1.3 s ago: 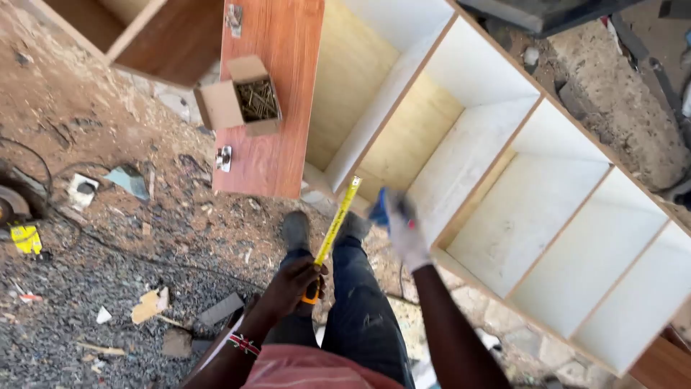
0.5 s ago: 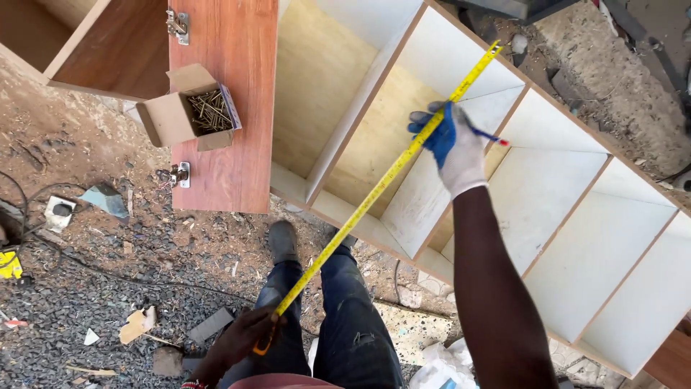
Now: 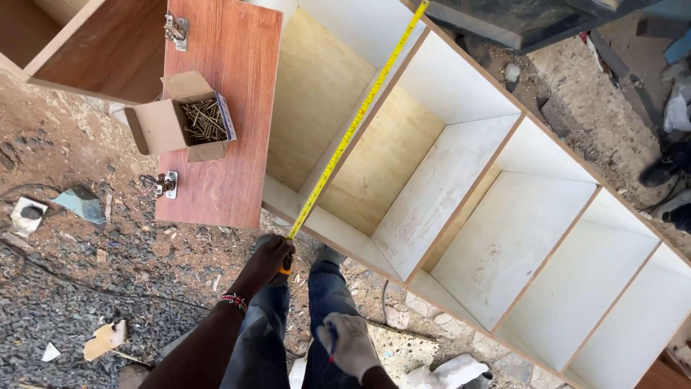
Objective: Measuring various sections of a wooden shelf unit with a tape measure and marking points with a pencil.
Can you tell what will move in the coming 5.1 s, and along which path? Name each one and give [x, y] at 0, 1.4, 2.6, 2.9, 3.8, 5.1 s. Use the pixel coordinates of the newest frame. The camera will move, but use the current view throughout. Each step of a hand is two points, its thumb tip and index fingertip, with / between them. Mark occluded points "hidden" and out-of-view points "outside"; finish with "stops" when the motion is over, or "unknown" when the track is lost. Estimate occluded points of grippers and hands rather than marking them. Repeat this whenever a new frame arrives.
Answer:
blue pencil with red end: [333, 344] [315, 340] [317, 341] stops
left hand: [290, 241]/[293, 254] [290, 238]/[287, 258] [288, 232]/[294, 228] [291, 235]/[294, 224] [300, 238]/[304, 249] [300, 235]/[313, 240]

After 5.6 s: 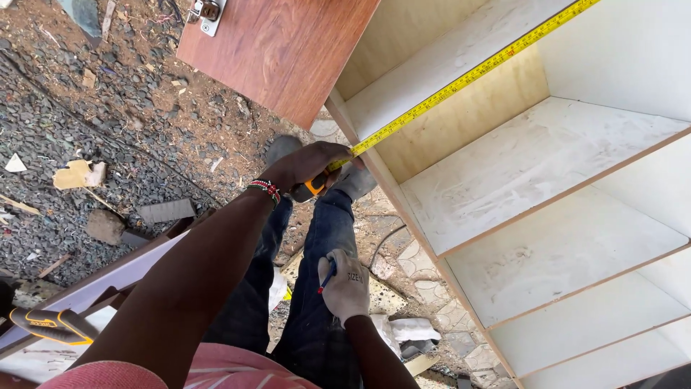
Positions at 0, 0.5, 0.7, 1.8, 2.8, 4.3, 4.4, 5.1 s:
orange and black tape measure with yellow blade: [313, 186] [311, 183] [310, 183] [308, 181] [338, 246] outside outside outside
blue pencil with red end: [326, 278] [327, 278] [327, 278] [326, 280] [343, 325] hidden outside outside
left hand: [349, 152]/[362, 169] [350, 149]/[360, 159] [351, 149]/[362, 163] [348, 147]/[358, 164] [379, 225]/[375, 243] outside [507, 373]/[517, 368] [479, 360]/[489, 334]
right hand: [323, 259]/[327, 262] [324, 256]/[327, 260] [323, 256]/[327, 260] [322, 259]/[326, 262] [350, 318]/[348, 312] outside outside outside

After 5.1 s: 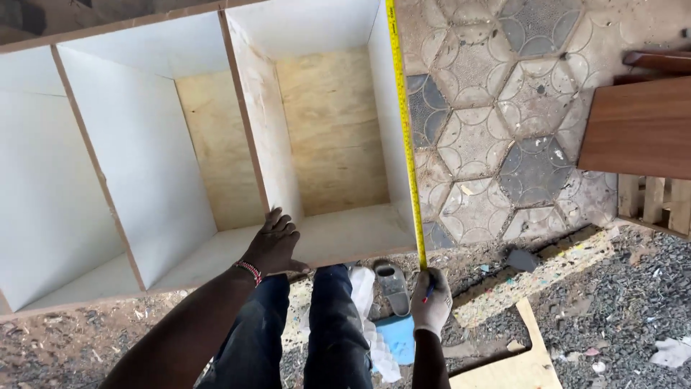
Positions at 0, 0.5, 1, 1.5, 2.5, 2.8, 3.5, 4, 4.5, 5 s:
orange and black tape measure with yellow blade: [424, 283] [420, 282] [421, 277] [424, 274] [427, 276] [424, 277] [424, 277] [429, 267] stops
blue pencil with red end: [429, 292] [420, 290] [414, 289] [415, 284] [415, 286] [415, 289] [417, 295] [437, 299] [432, 286] [431, 287]
left hand: [308, 271]/[290, 241] [303, 272]/[290, 240] [304, 269]/[292, 236] [304, 264]/[292, 236] [306, 265]/[296, 231] [390, 272]/[389, 271] [421, 256]/[424, 252] stops
right hand: [427, 272]/[422, 270] [421, 273]/[418, 272] [418, 270]/[416, 269] [424, 266]/[421, 267] [426, 269]/[425, 271] [423, 269]/[422, 271] [423, 271]/[426, 270] [430, 262]/[435, 265] [427, 259]/[428, 259] [428, 257]/[428, 259]

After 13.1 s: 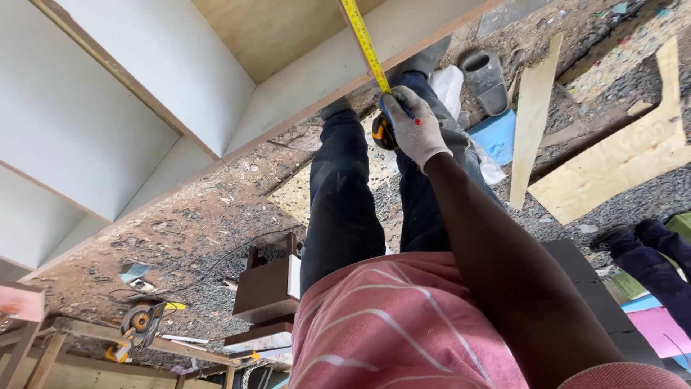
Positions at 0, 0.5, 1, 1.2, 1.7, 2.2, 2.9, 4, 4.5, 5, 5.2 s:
orange and black tape measure with yellow blade: [384, 130] [383, 130] [434, 105] [466, 85] [501, 67] [517, 57] [510, 59] [377, 121] [206, 228] [148, 241] [125, 253]
blue pencil with red end: [408, 111] [406, 111] [460, 86] [496, 67] [538, 47] [553, 38] [543, 42] [397, 87] [198, 207] [139, 231] [119, 239]
right hand: [383, 97]/[382, 100] [382, 98]/[381, 103] [439, 66]/[435, 71] [469, 46]/[464, 50] [501, 25]/[500, 30] [517, 17]/[509, 22] [505, 17]/[500, 22] [383, 95]/[361, 86] [203, 220]/[184, 206] [131, 234]/[135, 233] [106, 240]/[107, 239]

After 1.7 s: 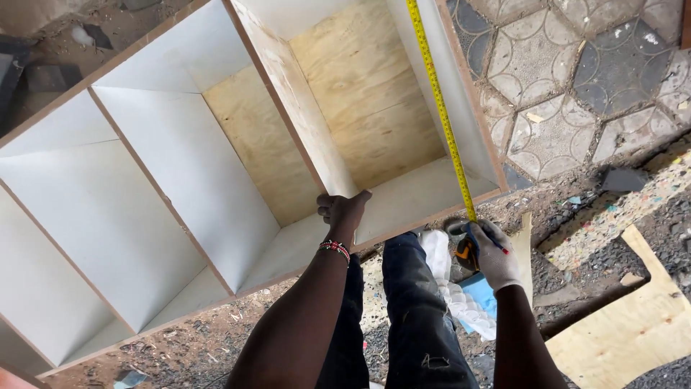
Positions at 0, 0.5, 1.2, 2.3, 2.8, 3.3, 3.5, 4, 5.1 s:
orange and black tape measure with yellow blade: [468, 250] [476, 246] [475, 244] [370, 277] [214, 350] [160, 352] [137, 362] [83, 386] outside
blue pencil with red end: [493, 240] [502, 237] [499, 236] [384, 256] [213, 330] [158, 343] [139, 347] [84, 386] outside
reddish wooden door panel with hinges: hidden hidden hidden hidden [22, 362] [22, 362] [22, 362] [7, 340] [71, 311]
open cardboard box of screws: hidden hidden hidden hidden hidden outside outside outside [38, 348]
left hand: [372, 196]/[345, 208] [368, 198]/[320, 202] [373, 198]/[327, 200] unknown
right hand: [462, 222]/[466, 222] [471, 220]/[469, 220] [467, 216]/[465, 217] [374, 259]/[359, 249] [214, 343]/[202, 326] [150, 343]/[153, 342] [128, 346]/[129, 344] [88, 387]/[75, 372] outside

